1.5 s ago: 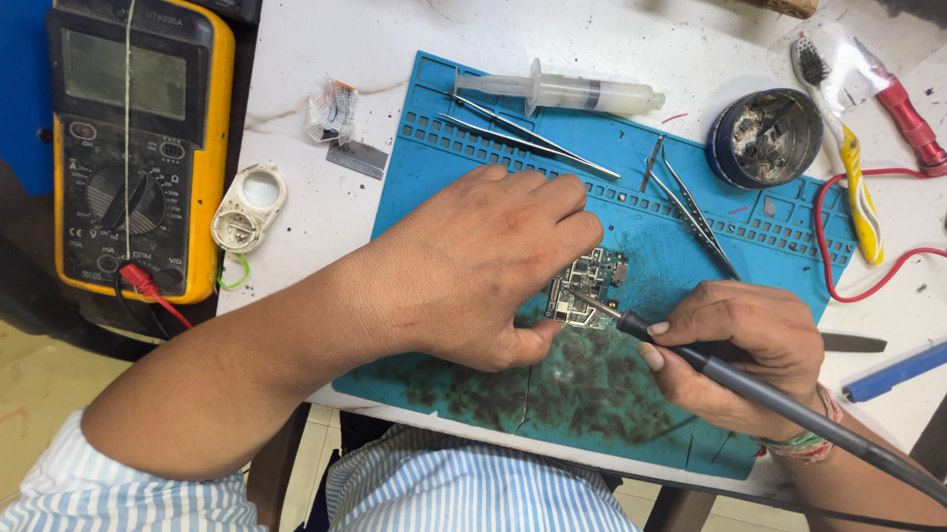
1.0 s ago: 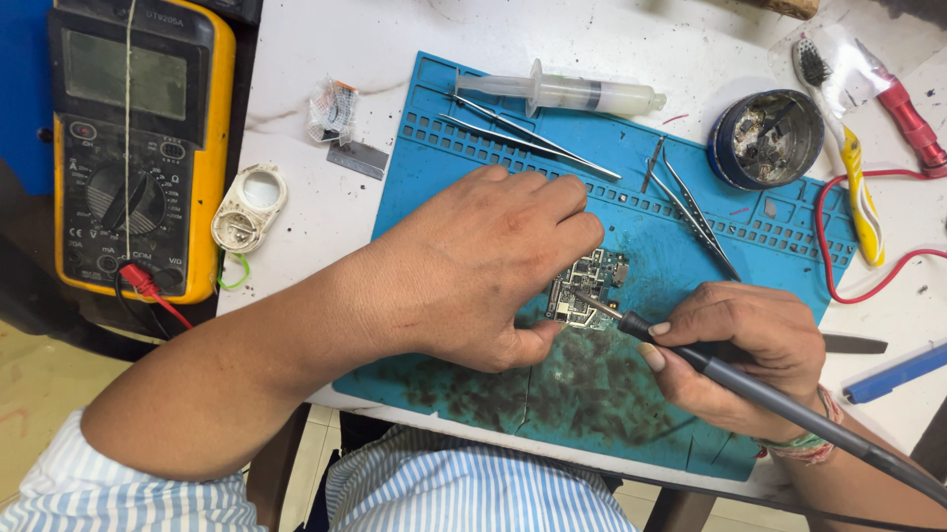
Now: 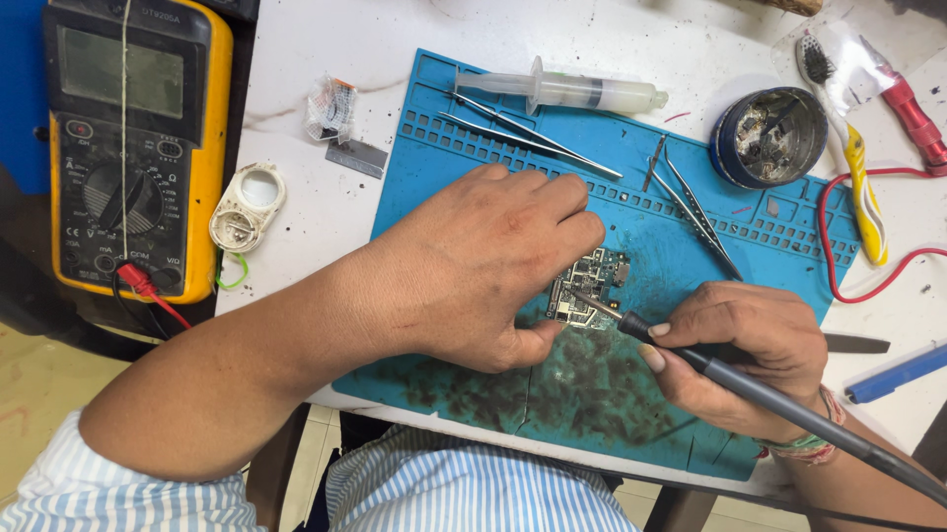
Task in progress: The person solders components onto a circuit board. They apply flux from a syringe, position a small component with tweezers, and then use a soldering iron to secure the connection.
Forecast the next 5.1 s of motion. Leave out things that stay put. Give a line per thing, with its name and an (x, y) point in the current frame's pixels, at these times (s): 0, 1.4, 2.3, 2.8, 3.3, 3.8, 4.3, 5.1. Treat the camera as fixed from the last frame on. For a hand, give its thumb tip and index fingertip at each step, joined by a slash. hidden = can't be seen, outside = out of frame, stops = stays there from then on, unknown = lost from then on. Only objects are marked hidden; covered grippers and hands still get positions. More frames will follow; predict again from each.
gray-handled soldering iron: (759, 392) (791, 401) (788, 405) (763, 400) stops
left hand: (546, 329)/(570, 246) (536, 335)/(594, 242) (538, 311)/(566, 238) (536, 314)/(571, 239) stops
right hand: (652, 347)/(670, 336) (701, 352)/(720, 350) (694, 352)/(710, 346) (657, 352)/(678, 341) stops

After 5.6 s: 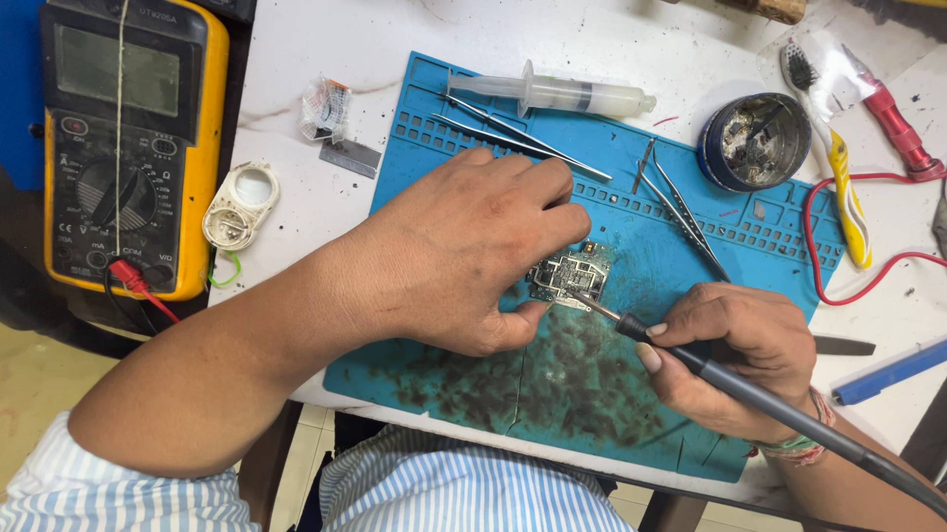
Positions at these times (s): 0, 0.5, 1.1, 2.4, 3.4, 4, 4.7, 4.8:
small circuit board: (570, 276) (570, 277) (568, 277) (570, 276) (546, 278) stops
left hand: (527, 309)/(565, 236) (528, 310)/(566, 236) (526, 309)/(567, 236) (527, 308)/(564, 235) (521, 325)/(541, 233) (526, 325)/(564, 236) (524, 321)/(559, 247) (526, 320)/(559, 247)
right hand: (648, 345)/(670, 338) (647, 347)/(668, 339) (648, 347)/(666, 339) (647, 347)/(667, 338) (676, 348)/(696, 343) (659, 341)/(679, 333) (653, 345)/(673, 332) (652, 346)/(672, 333)

